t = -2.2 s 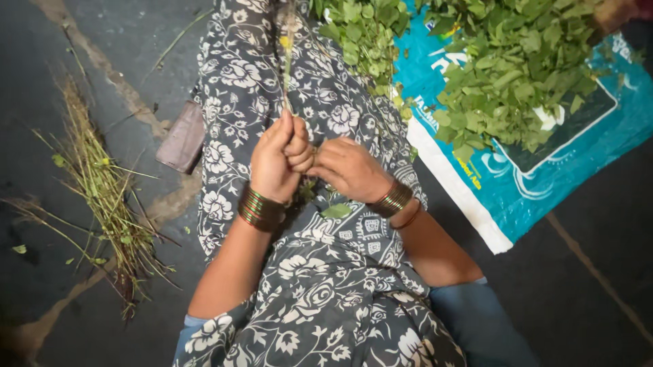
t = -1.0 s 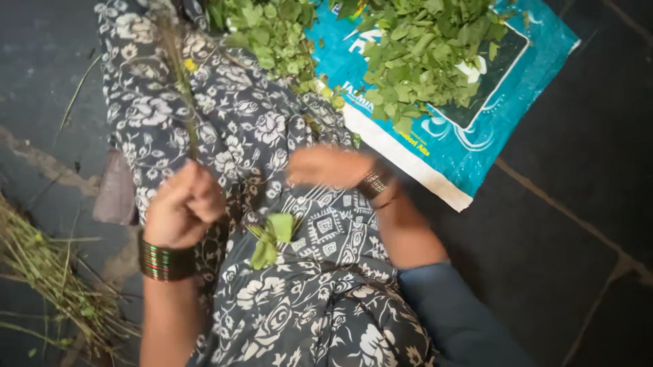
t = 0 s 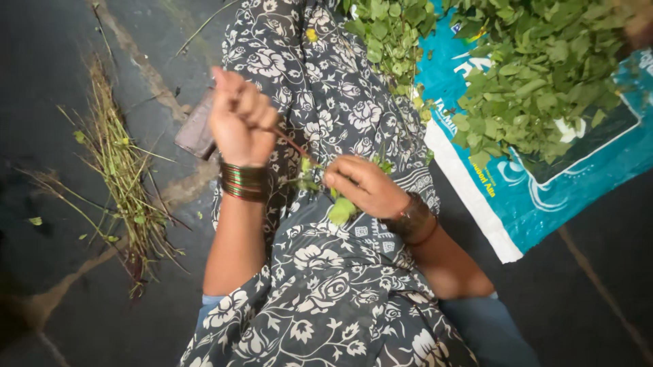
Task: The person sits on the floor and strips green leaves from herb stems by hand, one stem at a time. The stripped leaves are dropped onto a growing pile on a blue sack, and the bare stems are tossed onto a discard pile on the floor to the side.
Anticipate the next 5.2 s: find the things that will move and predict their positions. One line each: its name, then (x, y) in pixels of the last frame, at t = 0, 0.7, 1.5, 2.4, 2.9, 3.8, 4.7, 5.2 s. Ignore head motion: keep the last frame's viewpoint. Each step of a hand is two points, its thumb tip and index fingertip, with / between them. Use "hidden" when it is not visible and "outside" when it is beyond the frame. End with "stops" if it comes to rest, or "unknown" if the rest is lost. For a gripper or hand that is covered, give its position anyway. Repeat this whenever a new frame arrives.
leafy herb stem: hidden hidden hidden (411, 106) (353, 73) (206, 65) hidden hidden
leafy herb stem: hidden hidden hidden hidden hidden hidden (382, 88) (404, 67)
handful of green leaves: (335, 202) (318, 177) (594, 98) hidden hidden hidden hidden hidden
right hand: (334, 179)/(334, 180) (330, 158)/(317, 162) (541, 123)/(572, 109) (426, 127)/(426, 128) (452, 126)/(439, 126) (362, 163)/(354, 172) (400, 138)/(395, 125) (413, 100)/(415, 86)

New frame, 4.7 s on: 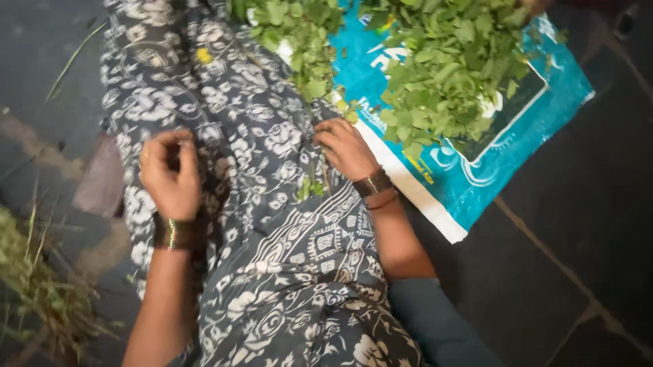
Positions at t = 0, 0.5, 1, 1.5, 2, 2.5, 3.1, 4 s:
leafy herb stem: (296, 102) (305, 91) (339, 94) (244, 138) (231, 151) (183, 136) (147, 127) (112, 129)
handful of green leaves: hidden hidden hidden hidden (267, 247) (271, 219) (278, 200) (263, 181)
left hand: (186, 144)/(184, 141) (271, 171)/(267, 147) (269, 165)/(268, 154) (248, 162)/(248, 151) (236, 160)/(230, 147) (187, 135)/(190, 135) (147, 127)/(155, 126) (98, 128)/(111, 123)
right hand: (328, 150)/(318, 140) (323, 125)/(321, 109) (336, 109)/(316, 113) (282, 120)/(253, 128) (248, 176)/(244, 165) (274, 159)/(270, 162) (278, 156)/(273, 160) (247, 184)/(240, 179)

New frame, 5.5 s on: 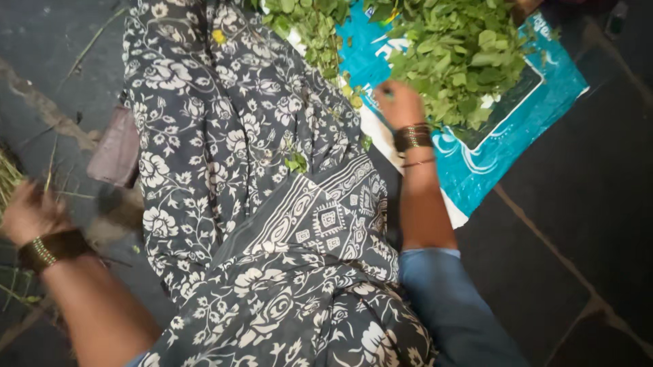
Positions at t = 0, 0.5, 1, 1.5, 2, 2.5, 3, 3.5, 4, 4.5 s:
small green leafy sprig: (296, 162) (302, 161) (312, 147) (271, 80) (250, 53) hidden hidden hidden hidden hidden
long green herb stem: hidden hidden hidden hidden hidden hidden hidden hidden (306, 22) (206, 17)
left hand: (41, 179)/(35, 175) (229, 118)/(230, 112) (292, 154)/(287, 140) (251, 54)/(255, 56) (224, 30)/(230, 36) (97, 12)/(113, 11) (87, 4)/(105, 15) (201, 3)/(206, 7) (253, 33)/(251, 28) (212, 18)/(210, 1)
right hand: (376, 90)/(383, 87) (303, 157)/(299, 144) (326, 127)/(318, 122) (283, 57)/(270, 49) (227, 25)/(229, 17) (323, 14)/(331, 3) (370, 24)/(375, 24) (311, 49)/(315, 47) (319, 26)/(322, 25) (228, 25)/(224, 21)

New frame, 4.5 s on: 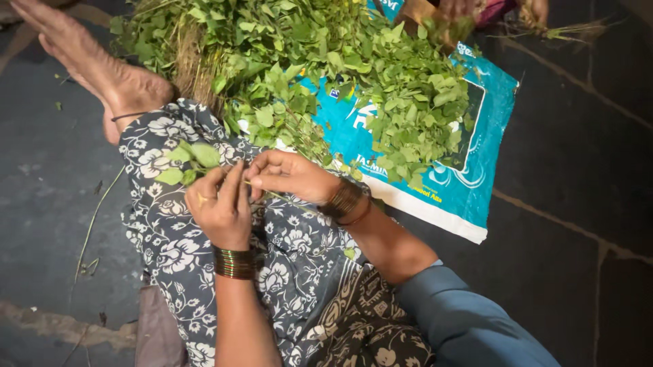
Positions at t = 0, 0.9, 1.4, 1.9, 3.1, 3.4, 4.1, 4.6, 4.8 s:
long green herb stem: (240, 180) (195, 153) (199, 156) (199, 146) (69, 221) stops
thin herb stem: hidden hidden hidden hidden (313, 145) (303, 155) (245, 158) hidden hidden
left hand: (241, 176)/(239, 164) (212, 162)/(226, 159) (208, 163)/(225, 167) (210, 160)/(224, 158) (223, 158)/(216, 149) (291, 168)/(296, 152) (234, 159)/(238, 155) (98, 213)/(125, 170) (139, 186)/(160, 162)
right hand: (262, 178)/(253, 174) (247, 187)/(238, 171) (240, 185)/(237, 200) (301, 205)/(300, 219) (317, 151)/(319, 153) (320, 167)/(321, 173) (286, 173)/(286, 186) (380, 124)/(386, 112) (337, 148)/(339, 145)

